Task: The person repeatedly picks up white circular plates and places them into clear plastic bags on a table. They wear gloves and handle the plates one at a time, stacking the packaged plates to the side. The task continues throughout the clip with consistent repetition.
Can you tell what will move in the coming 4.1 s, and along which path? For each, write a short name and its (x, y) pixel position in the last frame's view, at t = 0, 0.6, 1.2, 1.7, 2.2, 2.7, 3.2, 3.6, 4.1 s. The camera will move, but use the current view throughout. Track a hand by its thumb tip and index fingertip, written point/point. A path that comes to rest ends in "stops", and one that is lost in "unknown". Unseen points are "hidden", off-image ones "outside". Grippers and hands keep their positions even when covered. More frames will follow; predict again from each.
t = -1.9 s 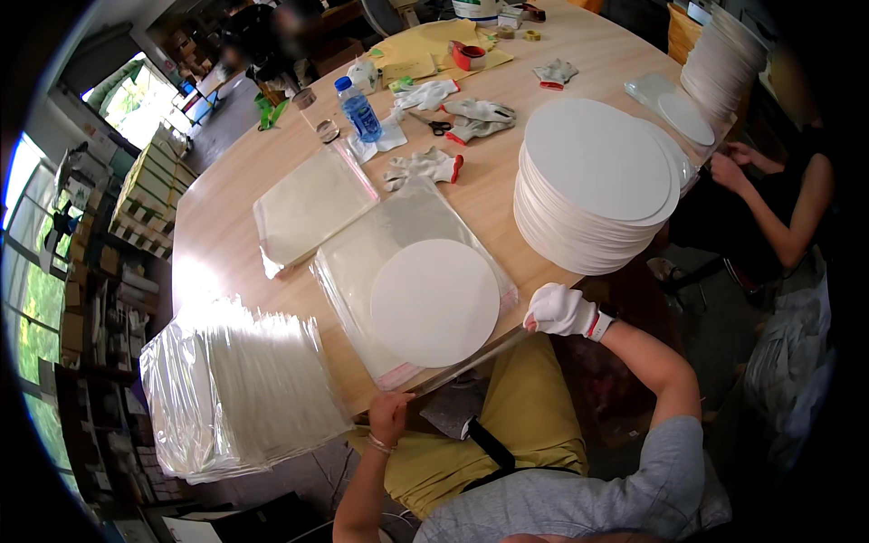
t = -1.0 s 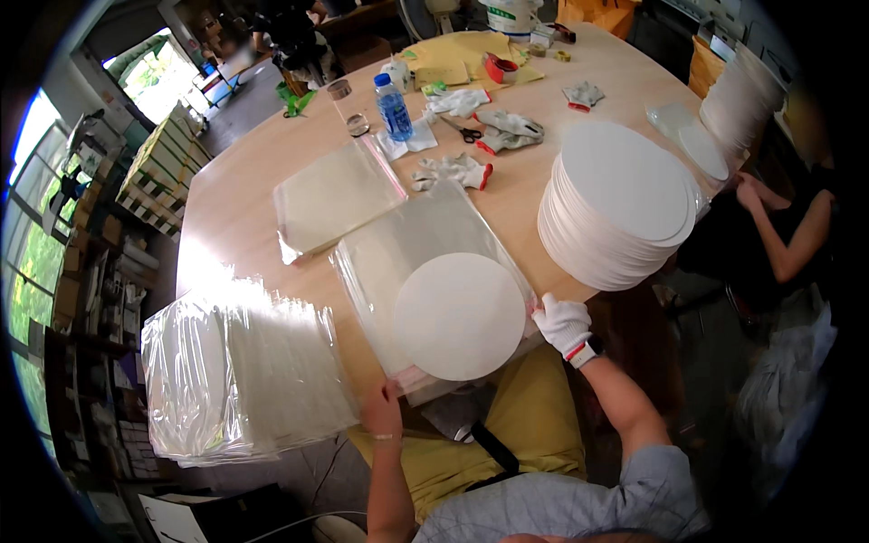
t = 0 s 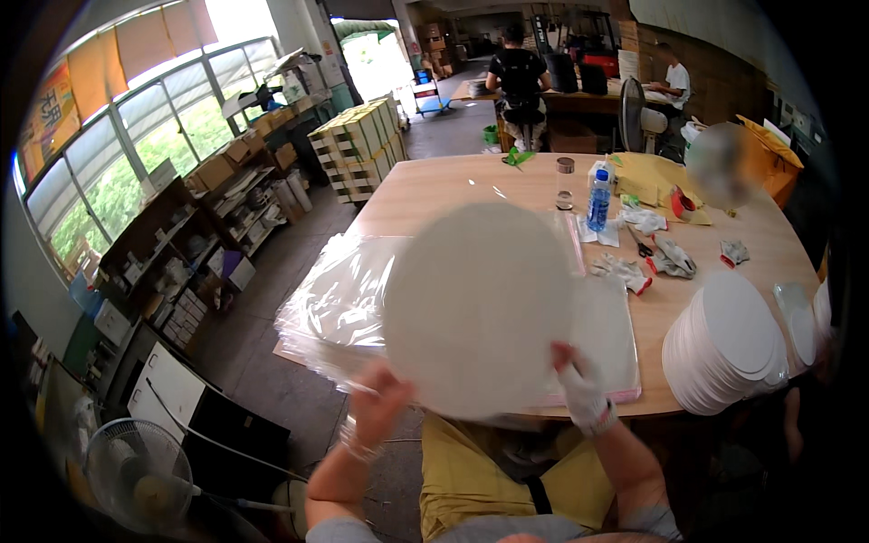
white round plate in clear plastic bag: (479, 310) (376, 290) stops
white round plate: (741, 320) (741, 320) (737, 323) (706, 363) (593, 345) (602, 354) (578, 435) (592, 380) (592, 375)
left hand: (410, 385)/(410, 373) (371, 311)/(366, 283) (407, 365)/(409, 355) (657, 379)/(667, 370) (540, 360)/(545, 345) (540, 360)/(540, 335) (546, 364)/(543, 361) (538, 361)/(535, 363) (579, 410)/(579, 404)
right hand: (559, 367)/(551, 352) (460, 293)/(444, 290) (742, 380)/(744, 366) (695, 424)/(699, 419) (642, 364)/(654, 339) (649, 389)/(650, 380) (628, 451)/(619, 450) (614, 422)/(614, 417) (608, 416)/(610, 411)

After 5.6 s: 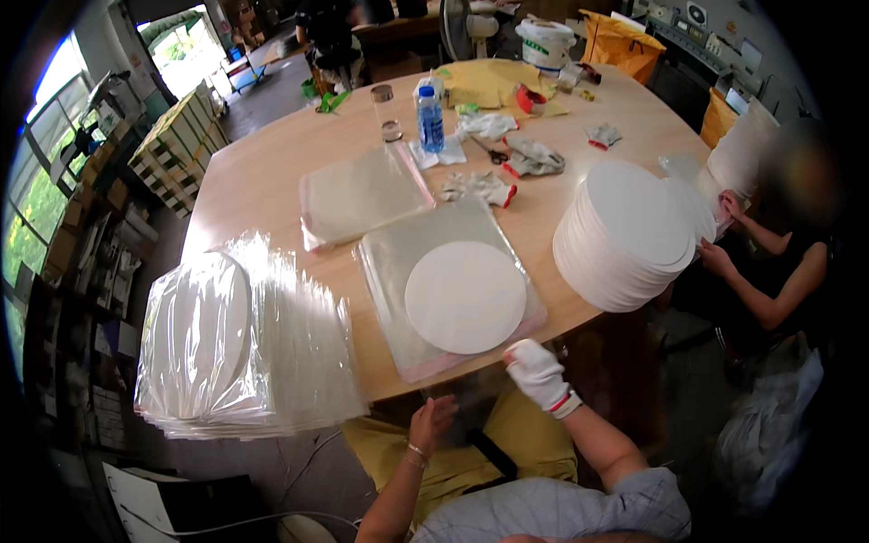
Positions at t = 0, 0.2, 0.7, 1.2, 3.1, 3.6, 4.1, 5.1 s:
white round plate: (466, 297) (466, 297) (466, 297) (463, 300) (470, 321) (459, 350) (187, 345) (201, 354)
clear plastic bag with pink strip: (448, 292) (450, 295) (454, 293) (454, 290) (452, 292) (447, 327) (188, 342) (197, 360)
left hand: (429, 397)/(449, 398) (426, 405)/(444, 402) (421, 406)/(443, 405) (403, 409)/(401, 396) (460, 379)/(464, 381) (439, 415)/(440, 410) (167, 388)/(148, 391) (238, 438)/(217, 408)
right hand: (510, 363)/(512, 358) (447, 407)/(450, 401) (652, 391)/(659, 378) (544, 344)/(547, 342) (569, 367)/(566, 374) (523, 368)/(526, 339) (255, 327)/(247, 322) (203, 267)/(218, 260)

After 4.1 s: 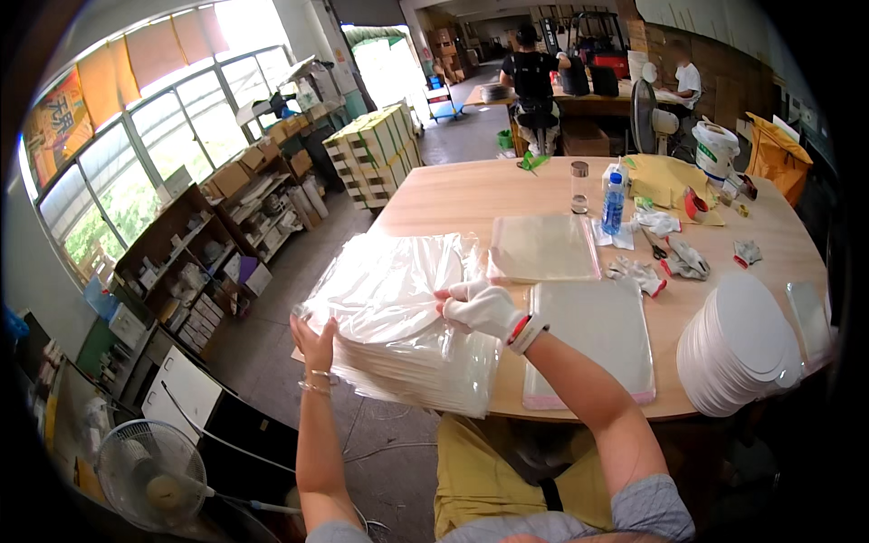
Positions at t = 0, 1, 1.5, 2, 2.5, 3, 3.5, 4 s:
clear plastic bag with pink strip: (390, 289) (384, 306) (398, 296) stops
white round plate: (751, 323) (751, 323) (751, 323) (751, 320) (714, 370) (607, 348) (626, 370) (601, 430)
left hand: (333, 316)/(308, 311) (385, 375)/(378, 348) (377, 383)/(363, 358) (508, 455)/(515, 446) (667, 383)/(673, 376) (556, 358)/(558, 344) (559, 362)/(560, 338) (571, 369)/(568, 363)
right hand: (455, 301)/(446, 297) (415, 246)/(424, 249) (575, 286)/(571, 285) (748, 374)/(752, 361) (698, 430)/(706, 426) (653, 372)/(658, 356) (669, 406)/(668, 403) (645, 455)/(637, 450)

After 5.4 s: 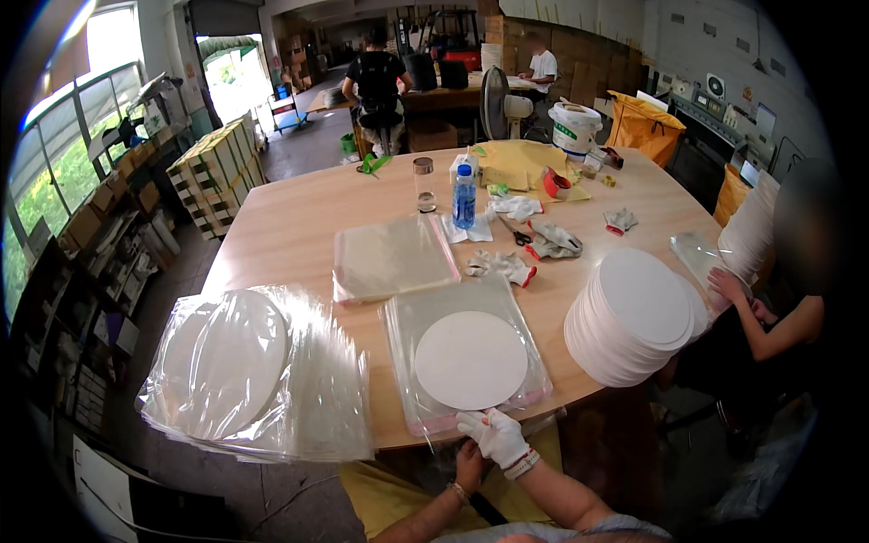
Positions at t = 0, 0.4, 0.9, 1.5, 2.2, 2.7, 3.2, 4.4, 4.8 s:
white round plate: (470, 360) (471, 365) (471, 365) (471, 365) (480, 368) (479, 384) (474, 386) (473, 392) (463, 412)
clear plastic bag with pink strip: (462, 356) (461, 360) (458, 363) (455, 361) (464, 364) (464, 362) (462, 364) (461, 368) (454, 391)
left hand: (484, 443)/(485, 436) (432, 449)/(443, 448) (424, 462)/(439, 463) (406, 462)/(428, 462) (421, 456)/(425, 449) (409, 445)/(413, 454) (408, 440)/(408, 447) (462, 459)/(463, 460) (441, 466)/(442, 453)
right hand: (489, 413)/(475, 409) (535, 402)/(527, 404) (444, 469)/(446, 462) (620, 467)/(625, 448) (543, 418)/(544, 417) (550, 410)/(551, 413) (551, 408)/(554, 413) (556, 416)/(556, 426) (521, 435)/(520, 415)

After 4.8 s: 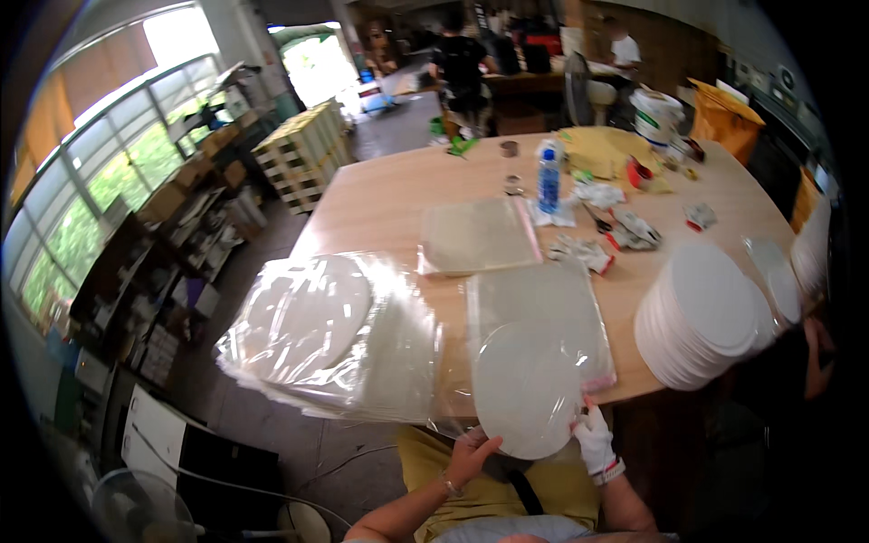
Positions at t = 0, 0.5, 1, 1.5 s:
white round plate: (527, 390) (294, 324) (300, 314) (319, 306)
clear plastic bag with pink strip: (523, 369) (297, 326) (317, 318) (341, 311)
left hand: (496, 439)/(499, 427) (254, 361)/(221, 350) (300, 348)/(295, 322) (354, 426)/(345, 398)
right hand: (577, 422)/(580, 403) (360, 319)/(354, 328) (503, 348)/(490, 339) (726, 351)/(725, 337)

